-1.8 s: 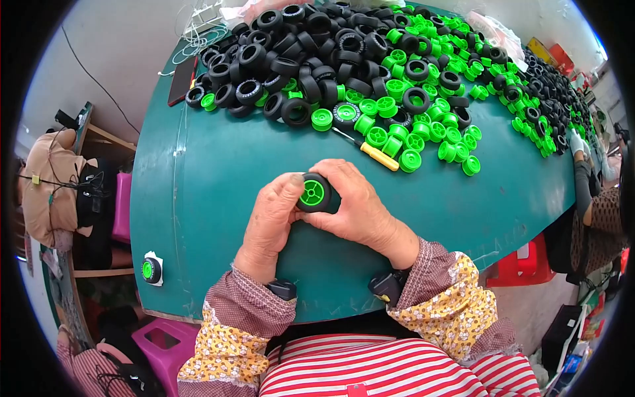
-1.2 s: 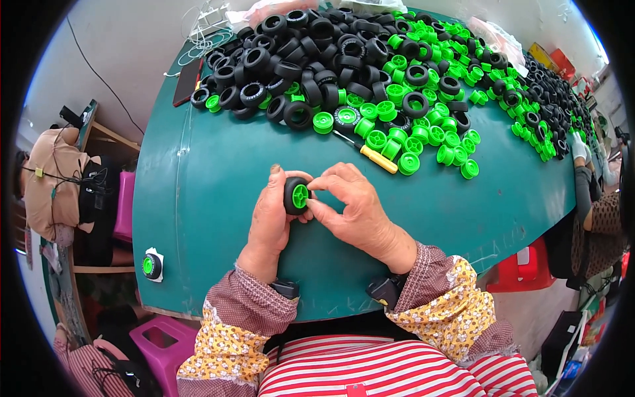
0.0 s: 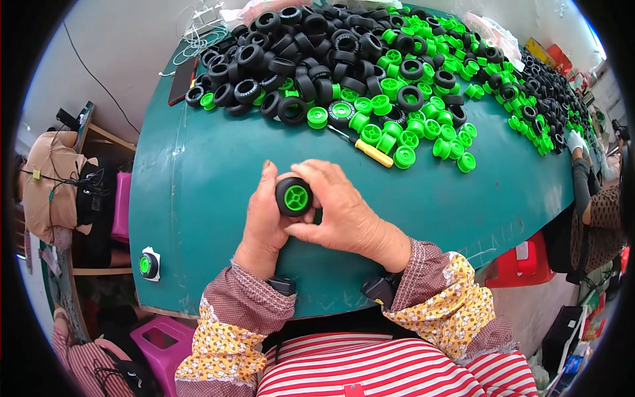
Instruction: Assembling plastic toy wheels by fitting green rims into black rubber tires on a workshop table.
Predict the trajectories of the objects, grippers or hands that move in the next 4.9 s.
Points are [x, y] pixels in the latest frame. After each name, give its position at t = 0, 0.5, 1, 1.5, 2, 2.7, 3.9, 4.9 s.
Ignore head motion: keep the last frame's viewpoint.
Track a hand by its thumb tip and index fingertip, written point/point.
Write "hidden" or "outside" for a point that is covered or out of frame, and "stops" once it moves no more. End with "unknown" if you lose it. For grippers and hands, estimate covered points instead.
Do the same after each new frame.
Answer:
black toy wheel with green spoked rim: [295, 197] [489, 208] [486, 292] hidden hidden hidden hidden hidden
black toy wheel with green rim and white lettering: [148, 265] [148, 265] [148, 265] [148, 265] [152, 255] [175, 226] stops
white tissue: [154, 277] [154, 277] [154, 277] [154, 277] [154, 277] [155, 254] [316, 209] hidden
left hand: [265, 163]/[306, 178] [301, 174]/[313, 182] [286, 206]/[294, 211] [212, 256]/[206, 249] [160, 255]/[142, 246] [155, 264]/[145, 258] [305, 233]/[305, 205] outside
right hand: [297, 215]/[303, 174] [476, 219]/[489, 195] [482, 291]/[482, 293] [531, 226]/[534, 215] [312, 214]/[309, 204] [328, 199]/[327, 194] [321, 194]/[307, 217] [336, 174]/[326, 204]

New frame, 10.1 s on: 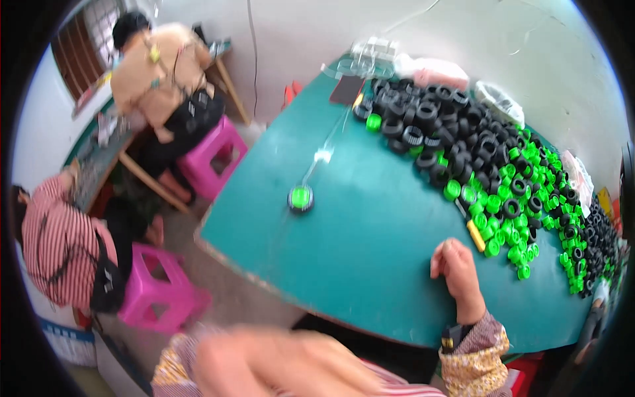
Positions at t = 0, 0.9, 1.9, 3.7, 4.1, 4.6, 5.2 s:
black rubber tire: hidden hidden hidden [420, 235] [436, 248] [427, 240] [424, 239]
green plastic rim: [524, 272] [524, 272] [524, 272] [524, 272] [518, 270] [464, 239] [421, 238]
green plastic rim: hidden hidden hidden [534, 250] [534, 250] [531, 284] [527, 292]
left hand: outside [302, 284]/[303, 286] [281, 249]/[287, 233] [420, 237]/[422, 222] [430, 234]/[440, 232] [417, 224]/[433, 230] [409, 216]/[420, 217]
right hand: [444, 240]/[434, 255] [462, 231]/[455, 239] [440, 248]/[436, 254] [491, 259]/[488, 261] [509, 270]/[527, 259] [457, 244]/[469, 230] [417, 251]/[427, 222]

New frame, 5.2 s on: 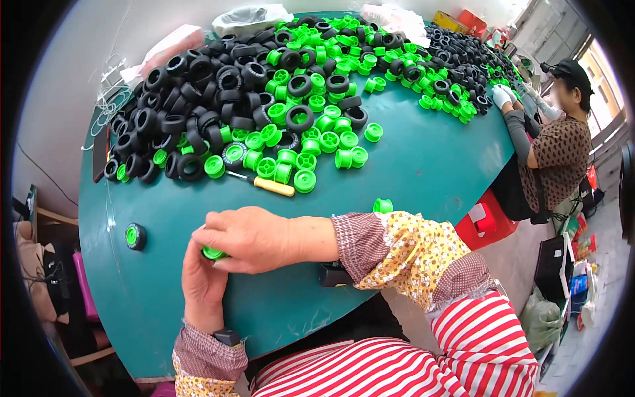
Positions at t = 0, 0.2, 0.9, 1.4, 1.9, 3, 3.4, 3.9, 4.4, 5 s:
green plastic rim: [214, 251] [220, 254] [224, 231] [232, 239] [237, 234] [234, 234] stops
green plastic rim: [383, 206] [378, 164] [371, 142] stops
left hand: [196, 235]/[210, 223] [199, 237]/[211, 225] [199, 224]/[225, 219] [204, 225]/[226, 219] [240, 239]/[230, 216] [230, 244]/[225, 212] [237, 245]/[222, 213] [235, 245]/[218, 215] [230, 239]/[219, 215] [223, 236]/[219, 215]
right hand: [224, 264]/[201, 237] [227, 269]/[204, 242] [226, 242]/[222, 219] [232, 243]/[230, 235] [234, 223]/[235, 226] [234, 227]/[226, 224] [233, 229]/[230, 212] [232, 239]/[221, 223] [231, 237]/[223, 220] [227, 237]/[219, 219]

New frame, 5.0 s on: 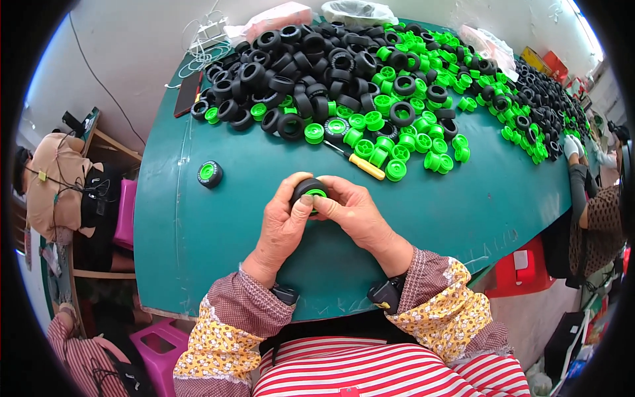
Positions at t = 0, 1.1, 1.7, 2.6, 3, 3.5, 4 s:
black rubber tire: [310, 196] [284, 185] [294, 192] [291, 189] [303, 195] [291, 188] [304, 199]
green plastic rim: [315, 198] [285, 189] [299, 195] [295, 193] [308, 196] [295, 190] [308, 200]
left hand: [312, 196]/[311, 177] [296, 192]/[298, 180] [312, 198]/[315, 195] [308, 190]/[311, 187] [319, 201]/[320, 196] [303, 184]/[307, 177] [318, 208]/[319, 207]
right hand: [315, 198]/[309, 181] [297, 177]/[289, 176] [306, 172]/[293, 187] [303, 176]/[291, 180] [311, 172]/[295, 186] [312, 171]/[301, 179] [308, 176]/[294, 188]

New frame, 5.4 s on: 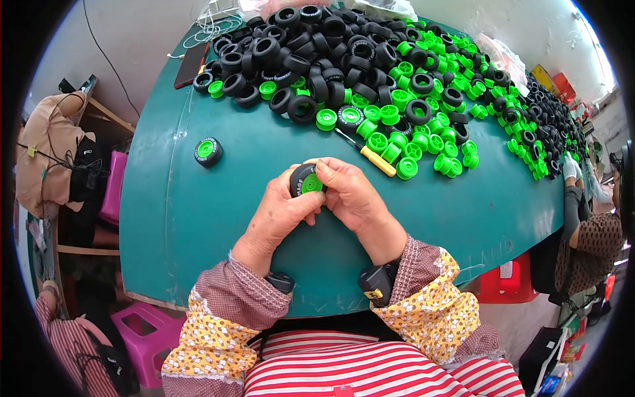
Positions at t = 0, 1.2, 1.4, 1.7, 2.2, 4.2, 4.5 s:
green plastic rim: [312, 185] [304, 185] [311, 189] [312, 192] [312, 196] [303, 176] [299, 177]
left hand: [324, 192]/[324, 173] [321, 190]/[323, 187] [327, 195]/[330, 185] [326, 196]/[325, 187] [328, 196]/[322, 192] [293, 167]/[314, 177] [282, 161]/[298, 176]
right hand: [318, 163]/[303, 170] [316, 165]/[299, 174] [320, 164]/[304, 176] [319, 166]/[301, 176] [309, 172]/[298, 178] [317, 165]/[301, 167] [314, 162]/[299, 170]

